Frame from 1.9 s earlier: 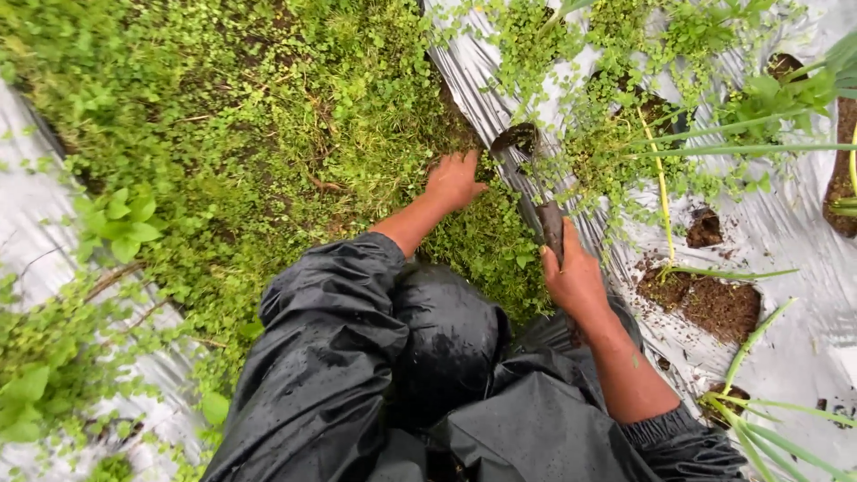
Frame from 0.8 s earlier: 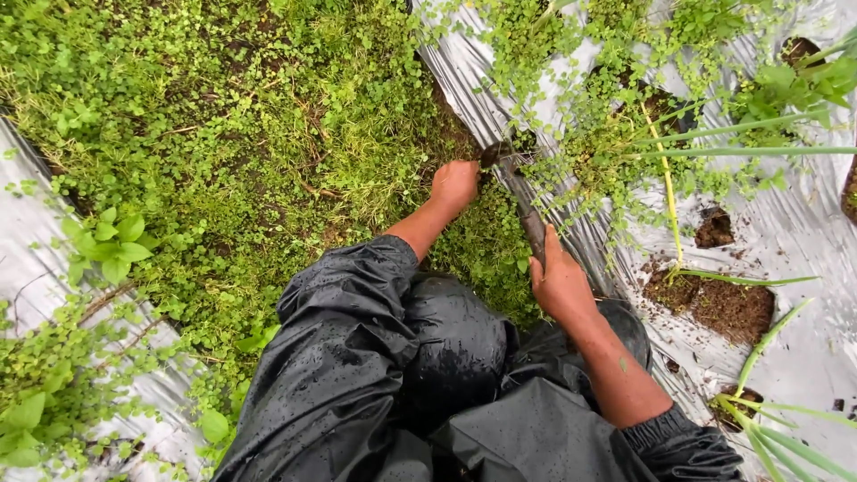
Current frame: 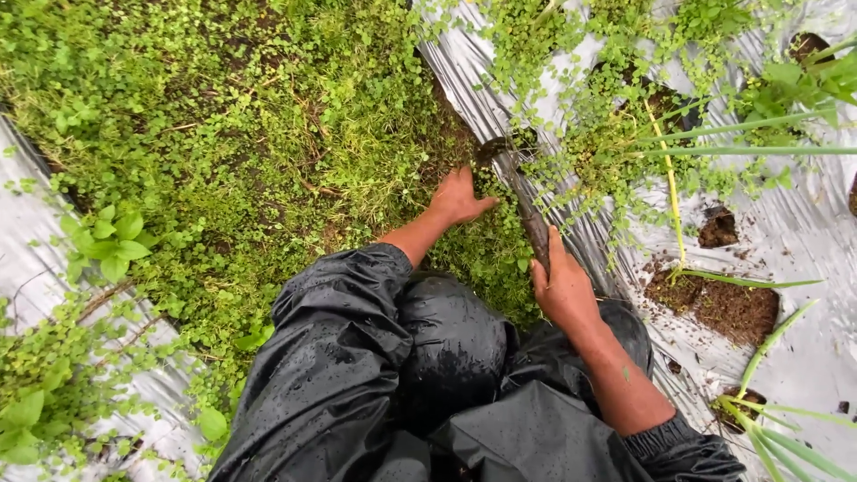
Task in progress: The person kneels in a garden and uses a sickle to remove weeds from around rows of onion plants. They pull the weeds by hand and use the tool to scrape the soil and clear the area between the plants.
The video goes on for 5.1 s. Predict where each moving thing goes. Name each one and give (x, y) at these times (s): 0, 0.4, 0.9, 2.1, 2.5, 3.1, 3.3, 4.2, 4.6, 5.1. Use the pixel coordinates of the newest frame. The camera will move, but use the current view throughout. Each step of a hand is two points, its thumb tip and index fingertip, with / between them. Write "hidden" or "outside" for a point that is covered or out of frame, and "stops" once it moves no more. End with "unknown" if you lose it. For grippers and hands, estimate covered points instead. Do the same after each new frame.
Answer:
curved hand sickle with dark handle: (521, 195) (521, 204) (520, 210) (519, 222) (526, 228) (571, 218) (583, 225) (540, 219) (528, 222) (533, 226)
left hand: (499, 201)/(467, 174) (476, 202)/(469, 198) (466, 212)/(467, 209) (463, 222)/(459, 226) (465, 227)/(460, 227) (456, 110)/(463, 106) (497, 158)/(488, 160) (486, 193)/(480, 193) (486, 198)/(484, 197) (481, 218)/(466, 221)
right hand: (531, 263)/(551, 226) (535, 270)/(550, 233) (532, 276)/(549, 241) (532, 287)/(546, 252) (540, 295)/(556, 258) (579, 284)/(601, 242) (589, 289)/(611, 252) (555, 277)/(569, 241) (547, 278)/(558, 241) (553, 283)/(563, 247)

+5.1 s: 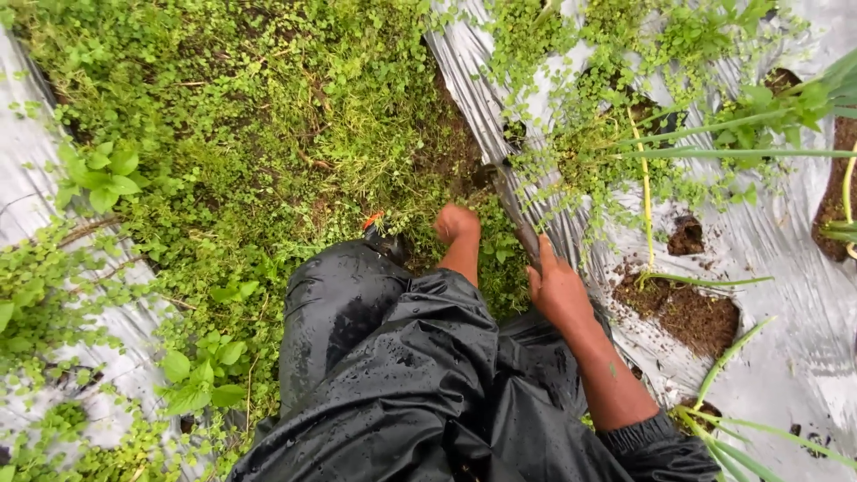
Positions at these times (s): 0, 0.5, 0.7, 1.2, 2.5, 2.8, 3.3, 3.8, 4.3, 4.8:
curved hand sickle with dark handle: (516, 212) (518, 217) (516, 225) (521, 221) (500, 191) (484, 201) (480, 201) (487, 232) (532, 221) (517, 224)
left hand: (470, 209)/(455, 212) (488, 224)/(475, 222) (483, 228)/(480, 230) (476, 230)/(475, 233) (457, 208)/(441, 172) (438, 202)/(438, 199) (440, 204)/(439, 209) (415, 197)/(416, 194) (476, 186)/(473, 171) (468, 226)/(448, 207)
right hand: (528, 269)/(542, 235) (522, 272)/(542, 239) (528, 286)/(543, 254) (530, 281)/(548, 249) (504, 247)/(523, 217) (491, 245)/(508, 218) (488, 246)/(504, 218) (501, 274)/(511, 245) (537, 278)/(560, 246) (525, 278)/(542, 246)

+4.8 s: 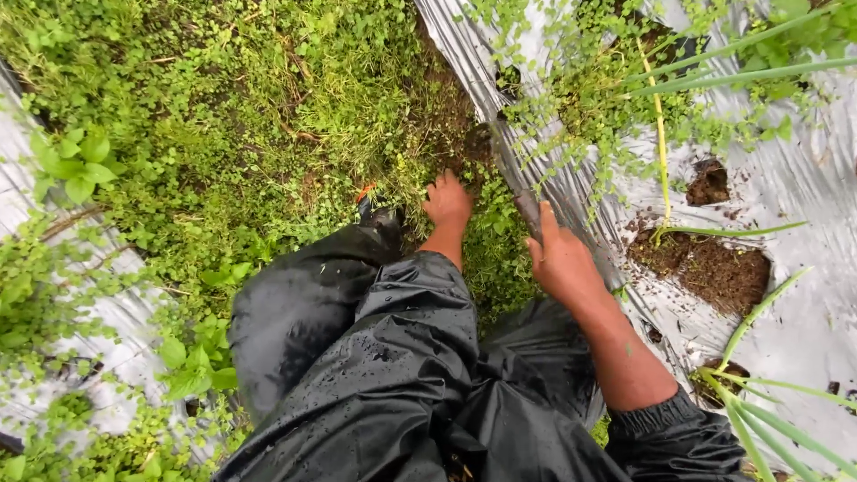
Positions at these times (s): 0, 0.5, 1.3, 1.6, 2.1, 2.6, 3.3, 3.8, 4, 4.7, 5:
curved hand sickle with dark handle: (516, 185) (489, 193) (547, 256) (531, 228) (480, 211) (480, 218) (458, 172) (459, 172) (464, 210) (456, 164) (445, 141)
left hand: (470, 193)/(447, 173) (450, 199)/(451, 203) (453, 229)/(450, 224) (472, 192)/(461, 182) (465, 209)/(461, 210) (448, 213)/(449, 218) (445, 198)/(431, 175) (439, 190)/(440, 193) (431, 191)/(434, 197) (407, 174)/(410, 142) (419, 170)/(418, 135)
right hand: (527, 243)/(544, 207) (501, 243)/(517, 211) (561, 320)/(577, 278) (543, 290)/(563, 252) (495, 255)/(509, 228) (497, 272)/(510, 237) (471, 226)/(489, 193) (469, 219)/(486, 187) (482, 252)/(493, 223) (467, 216)/(486, 184) (449, 195)/(470, 162)

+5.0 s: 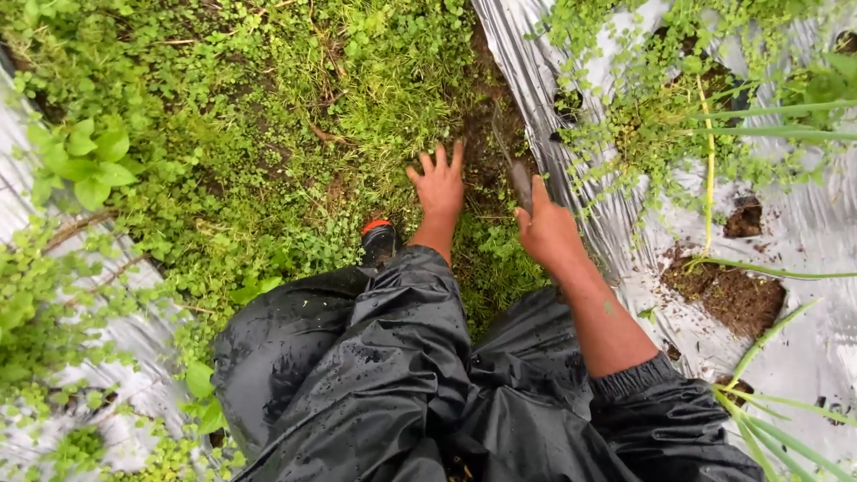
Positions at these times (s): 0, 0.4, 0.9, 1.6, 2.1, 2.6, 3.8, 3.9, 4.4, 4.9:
curved hand sickle with dark handle: (510, 161) (495, 168) (502, 153) (527, 199) (605, 225) (596, 225) (596, 264) (597, 264) (606, 250) (590, 242)
left hand: (454, 181)/(457, 145) (441, 164)/(442, 169) (415, 145)/(427, 123) (439, 182)/(427, 168) (546, 203)/(513, 190) (529, 188)/(526, 186) (526, 227)/(521, 224) (517, 225)/(515, 227) (543, 222)/(512, 201) (516, 221)/(509, 220)
right hand: (512, 217)/(532, 184) (505, 221)/(521, 191) (508, 211)/(525, 178) (550, 258)/(562, 221) (614, 289)/(635, 252) (606, 288)/(624, 253) (603, 325)/(618, 288) (600, 323)/(616, 289) (613, 316)/(631, 280) (593, 300)/(612, 267)

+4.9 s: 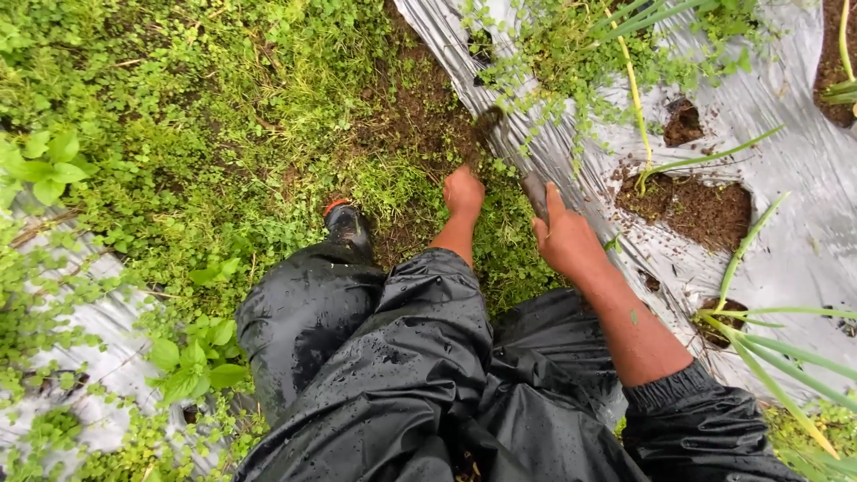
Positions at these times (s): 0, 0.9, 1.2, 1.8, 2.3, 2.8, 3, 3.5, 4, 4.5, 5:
curved hand sickle with dark handle: (521, 167) (505, 152) (497, 188) (497, 147) (488, 155) (483, 178) (491, 175) (543, 167) (554, 178) (550, 171) (520, 165)
left hand: (475, 182)/(470, 183) (477, 174)/(448, 171) (471, 197)/(466, 201) (445, 186)/(442, 188) (457, 154)/(440, 157) (453, 170)/(448, 172) (455, 198)/(453, 200) (478, 157)/(469, 152) (493, 169)/(472, 146) (477, 137)/(474, 138) (472, 146)/(475, 149)
right hand: (533, 223)/(550, 189) (519, 213)/(535, 179) (518, 236)/(525, 205) (517, 206)/(531, 174) (499, 201)/(514, 170) (497, 224)/(510, 189) (508, 223)/(520, 190) (560, 228)/(579, 191) (568, 238)/(586, 200) (564, 231)/(583, 196) (533, 220)/(548, 186)

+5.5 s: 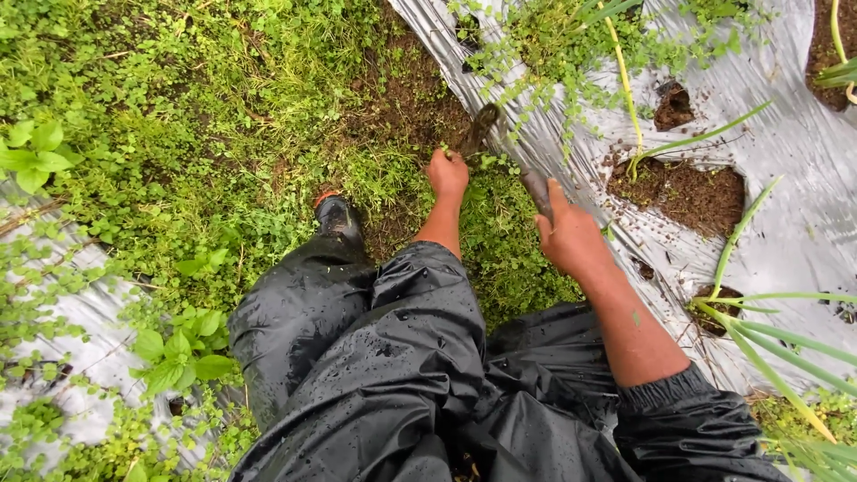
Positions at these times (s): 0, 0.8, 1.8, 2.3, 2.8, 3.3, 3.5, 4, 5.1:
curved hand sickle with dark handle: (518, 163) (519, 171) (552, 160) (534, 167) (521, 188) (522, 199) (526, 198) (552, 177) (531, 191)
left hand: (454, 158)/(457, 161) (466, 170)/(466, 165) (506, 162)/(490, 150) (495, 169)/(487, 169) (490, 176)/(485, 173) (483, 181)/(480, 176) (471, 187)/(470, 184) (497, 181)/(500, 172) (499, 194)/(496, 192)
right hand: (537, 222)/(552, 187) (533, 229)/(549, 195) (559, 223)/(580, 191) (548, 227)/(565, 196) (537, 240)/(552, 207) (541, 248)/(554, 213) (544, 250)/(559, 215) (565, 241)/(585, 204) (551, 247)/(565, 213)

